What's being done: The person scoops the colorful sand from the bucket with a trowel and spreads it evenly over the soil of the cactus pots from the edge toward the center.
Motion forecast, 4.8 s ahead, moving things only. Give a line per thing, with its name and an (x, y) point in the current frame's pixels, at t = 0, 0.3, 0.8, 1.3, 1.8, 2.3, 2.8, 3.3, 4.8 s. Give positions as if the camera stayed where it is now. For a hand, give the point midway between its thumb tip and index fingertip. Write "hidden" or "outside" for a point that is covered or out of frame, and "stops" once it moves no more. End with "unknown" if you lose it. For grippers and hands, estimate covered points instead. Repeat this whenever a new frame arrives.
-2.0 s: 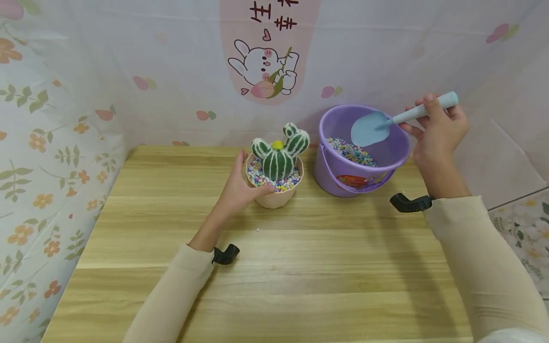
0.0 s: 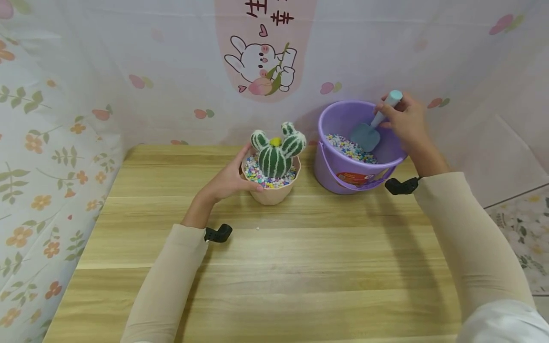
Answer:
light blue plastic trowel: (375, 123) (367, 125) (365, 129) (366, 131) (368, 131) (370, 130) (371, 130) (371, 130) (379, 117)
right hand: (381, 103) (373, 106) (373, 105) (377, 103) (382, 101) (385, 100) (386, 99) (388, 99) (415, 90)

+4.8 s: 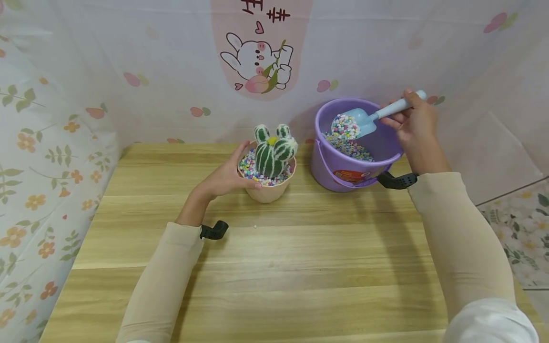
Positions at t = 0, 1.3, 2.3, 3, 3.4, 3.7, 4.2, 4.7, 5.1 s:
light blue plastic trowel: (376, 115) (353, 127) (339, 133) (332, 133) (330, 133) stops
right hand: (412, 88) (391, 101) (373, 106) (363, 105) (360, 104) (360, 103) (359, 103) stops

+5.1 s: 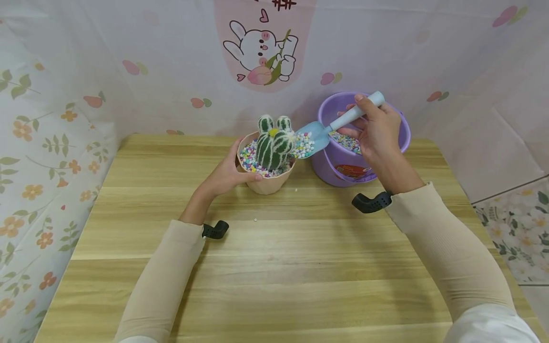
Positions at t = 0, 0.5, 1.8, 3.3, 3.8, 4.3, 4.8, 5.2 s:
light blue plastic trowel: (332, 127) (332, 125) (327, 125) (342, 110) (366, 99) (383, 97) (384, 104) (378, 106)
right hand: (361, 95) (363, 94) (353, 94) (373, 80) (405, 69) (423, 70) (420, 77) (408, 80)

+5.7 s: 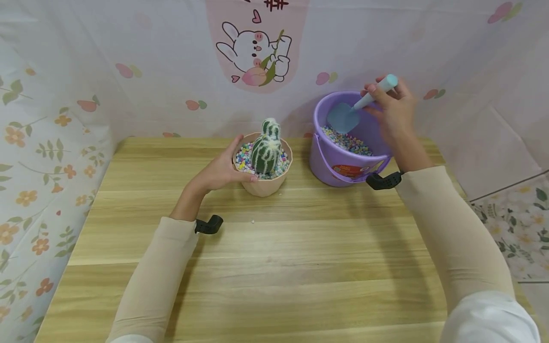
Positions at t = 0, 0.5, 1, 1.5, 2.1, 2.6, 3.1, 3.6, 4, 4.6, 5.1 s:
light blue plastic trowel: (358, 106) (350, 111) (345, 119) (350, 121) (359, 121) (362, 120) (361, 118) (370, 109) (372, 109) (362, 111) (346, 116)
right hand: (378, 82) (358, 96) (350, 103) (357, 96) (377, 86) (384, 89) (390, 89) (406, 86) (412, 85) (402, 88) (382, 91)

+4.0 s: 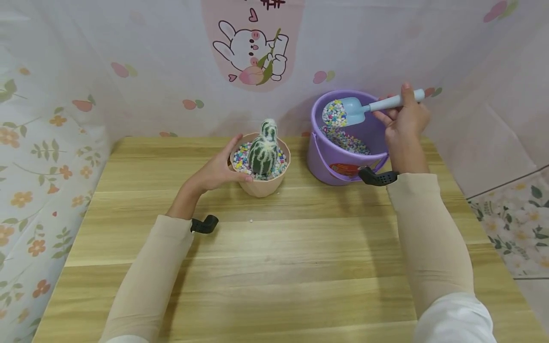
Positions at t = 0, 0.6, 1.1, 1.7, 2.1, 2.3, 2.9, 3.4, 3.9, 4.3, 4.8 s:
light blue plastic trowel: (370, 108) (360, 110) (343, 115) (329, 118) (326, 119) (324, 120) (321, 121) (321, 120) stops
right hand: (409, 84) (399, 87) (379, 90) (363, 88) (359, 88) (356, 88) (351, 86) stops

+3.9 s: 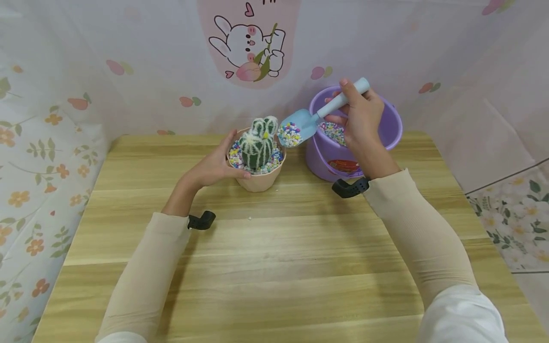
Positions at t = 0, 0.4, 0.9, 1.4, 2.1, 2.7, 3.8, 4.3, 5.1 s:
light blue plastic trowel: (319, 114) (316, 114) (317, 112) (312, 110) (304, 109) (298, 108) (332, 91) (360, 83) (376, 89)
right hand: (347, 80) (345, 80) (347, 78) (338, 79) (328, 79) (321, 81) (366, 59) (402, 49) (413, 54)

